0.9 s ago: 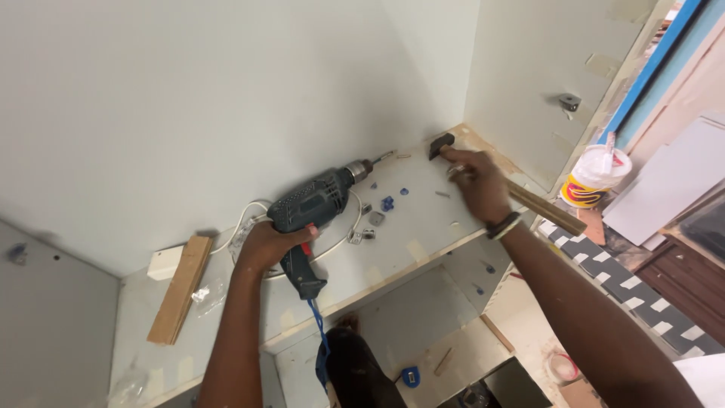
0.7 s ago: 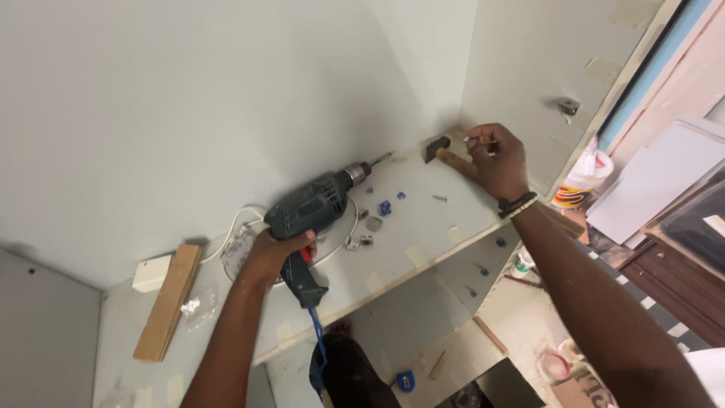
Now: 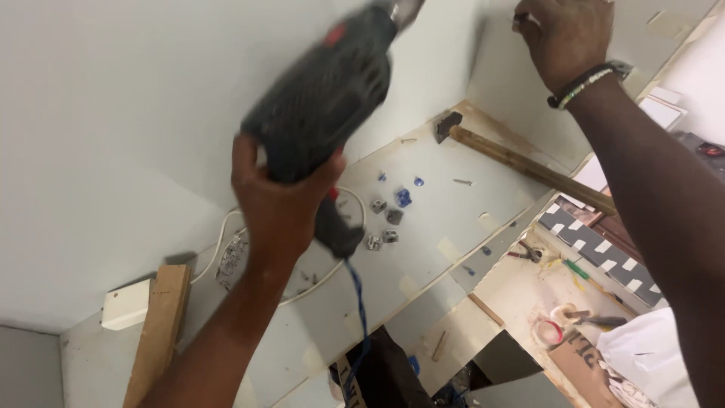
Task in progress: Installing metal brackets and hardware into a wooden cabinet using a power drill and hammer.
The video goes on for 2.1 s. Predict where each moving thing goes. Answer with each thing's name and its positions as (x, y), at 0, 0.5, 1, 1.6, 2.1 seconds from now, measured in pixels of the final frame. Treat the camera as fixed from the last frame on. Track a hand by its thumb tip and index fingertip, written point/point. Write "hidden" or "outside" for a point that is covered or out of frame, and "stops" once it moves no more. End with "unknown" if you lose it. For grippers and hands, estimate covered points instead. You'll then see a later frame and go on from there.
dark green power drill: (323, 102) (347, 42) (380, 49) (386, 73) (384, 74)
small metal bracket: (519, 20) (519, 27) (530, 20) (542, 11) (539, 11)
left hand: (340, 157)/(291, 126) (367, 76)/(312, 47) (386, 96)/(341, 59) (379, 118)/(352, 81) (382, 119)/(350, 82)
right hand: (528, 30)/(529, 27) (541, 37)/(542, 38) (551, 47)/(550, 50) (567, 28)/(567, 30) (567, 23)/(569, 24)

